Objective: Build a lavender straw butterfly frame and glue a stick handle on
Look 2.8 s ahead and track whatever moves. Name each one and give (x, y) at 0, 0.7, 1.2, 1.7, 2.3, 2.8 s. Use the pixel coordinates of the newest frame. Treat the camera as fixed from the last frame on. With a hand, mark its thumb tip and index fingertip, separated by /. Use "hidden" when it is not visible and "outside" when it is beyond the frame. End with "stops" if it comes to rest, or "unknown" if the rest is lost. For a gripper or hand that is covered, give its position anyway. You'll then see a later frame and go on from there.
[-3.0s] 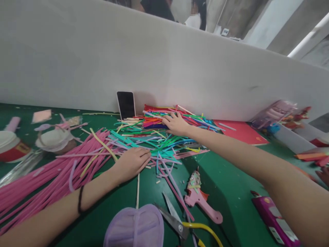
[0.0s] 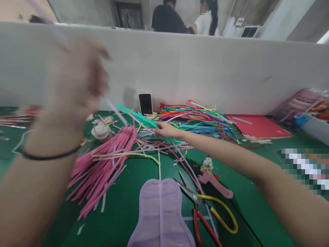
lavender butterfly frame with stick handle: (160, 214) (160, 214) (160, 214) (160, 214) (160, 214) (158, 223)
bunch of lavender straws: hidden (91, 79) (148, 143) (141, 148) (138, 154) (130, 159)
bunch of green straws: (150, 123) (189, 81) (183, 113) (191, 122) stops
single lavender straw: (197, 183) (197, 183) (197, 183) (190, 176) (301, 142) (265, 182)
right hand: (152, 130)/(153, 132) (185, 81)/(180, 82) (189, 117)/(188, 107) (179, 167)/(175, 167) (316, 154)/(285, 152) (236, 187)/(229, 174)

